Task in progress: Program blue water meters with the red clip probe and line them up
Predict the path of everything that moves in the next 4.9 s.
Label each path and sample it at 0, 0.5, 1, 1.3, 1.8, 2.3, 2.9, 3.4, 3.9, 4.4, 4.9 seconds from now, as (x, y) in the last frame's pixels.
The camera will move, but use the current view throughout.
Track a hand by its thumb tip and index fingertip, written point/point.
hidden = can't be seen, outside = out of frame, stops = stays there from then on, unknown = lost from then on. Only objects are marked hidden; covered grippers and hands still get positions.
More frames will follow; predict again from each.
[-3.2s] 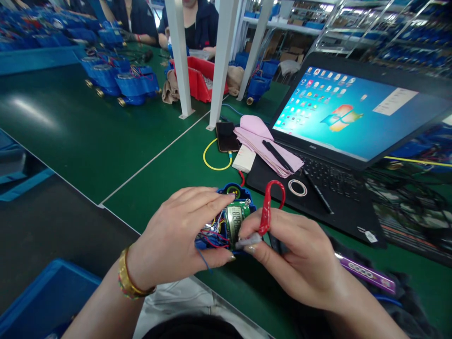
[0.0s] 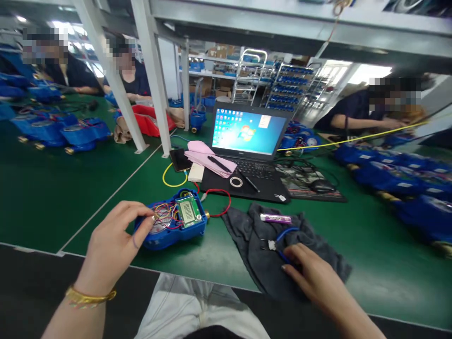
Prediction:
blue-handled cutting pliers: (282, 245) (287, 244) (294, 243) (235, 259) (198, 259) (199, 257) (188, 243) (181, 231) (180, 225) (181, 227) (250, 226)
left hand: (155, 216)/(154, 216) (150, 223)/(159, 222) (152, 223)/(161, 221) (154, 221)/(159, 222) (155, 214)/(158, 217) (159, 224)/(162, 223) (159, 210)/(157, 214) (165, 210)/(156, 215) (167, 212)/(156, 221) (169, 211)/(157, 221) (170, 210)/(157, 213)

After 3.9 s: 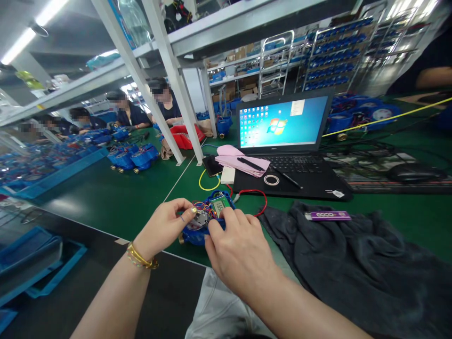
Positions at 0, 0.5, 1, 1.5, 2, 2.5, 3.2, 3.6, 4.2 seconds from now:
blue water meter: (208, 217) (209, 217) (213, 218) stops
red cable clip probe: (249, 197) (249, 197) (249, 197) (238, 197) (232, 183) (227, 199) (230, 205) (229, 204) hidden
blue-handled cutting pliers: (214, 222) (216, 223) (291, 225) (299, 211) stops
left hand: (200, 209)/(193, 218) (202, 209)/(194, 218) (203, 209)/(194, 212) (197, 210)/(196, 217) (199, 213)/(209, 212) (229, 231)/(211, 213) stops
right hand: (212, 233)/(213, 235) (211, 239)/(214, 241) (291, 225)/(290, 225) (239, 195)/(236, 199) (227, 188)/(238, 181) (223, 209)/(221, 209) (224, 215)/(222, 215) (222, 213)/(221, 215) unknown

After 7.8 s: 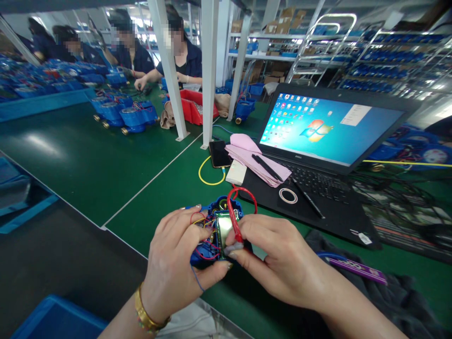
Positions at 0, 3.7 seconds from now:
blue water meter: (214, 234) outside
red cable clip probe: (237, 235) (261, 211)
left hand: (223, 256)/(213, 236) (281, 286)/(289, 277)
right hand: (235, 249)/(232, 256) outside

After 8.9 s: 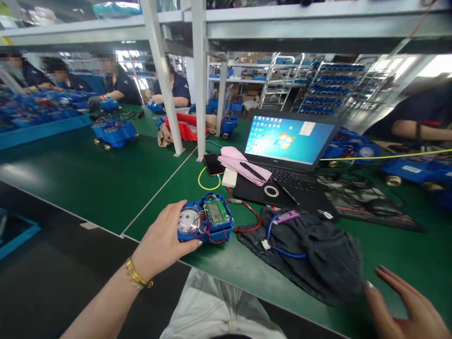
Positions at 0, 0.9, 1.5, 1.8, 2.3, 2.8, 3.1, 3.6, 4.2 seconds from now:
blue-handled cutting pliers: (277, 243) (277, 243) (277, 243) (274, 238) (280, 230) (307, 216) (228, 271) (211, 262) (245, 258)
left hand: (197, 239)/(188, 203) (192, 224)/(195, 223) (192, 225)/(195, 224) (199, 220)/(194, 224) (194, 220)/(195, 227) (190, 218)/(194, 221) (193, 217)/(193, 224) (190, 218)/(190, 225) (192, 212)/(188, 219)
right hand: (362, 274)/(364, 256) (228, 224)/(223, 198) (230, 225)/(225, 199) (287, 242)/(282, 245) (297, 237)/(291, 239) (328, 242)/(304, 227) (258, 269)/(231, 279) (218, 254)/(222, 278) (260, 294)/(254, 300)

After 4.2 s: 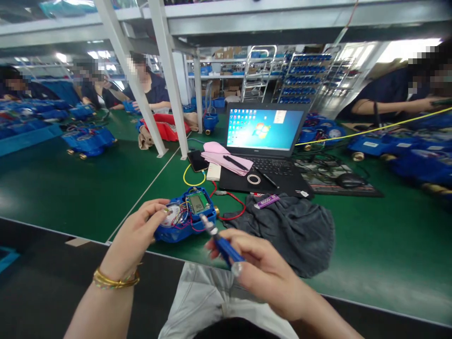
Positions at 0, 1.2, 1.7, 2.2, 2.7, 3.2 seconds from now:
red cable clip probe: (229, 201) (225, 191) (235, 200) (235, 174) (208, 198) (209, 205)
blue-handled cutting pliers: (222, 243) (259, 209) stops
left hand: (170, 209)/(169, 217) (176, 228)/(178, 232) (231, 212)/(234, 227) (212, 219)/(191, 188) (210, 231)/(190, 201) (207, 230)/(191, 202)
right hand: (230, 270)/(228, 277) (228, 191)/(221, 187) (245, 208)/(240, 202) (229, 176)/(233, 174) (203, 210)/(204, 208) (203, 214)/(204, 214)

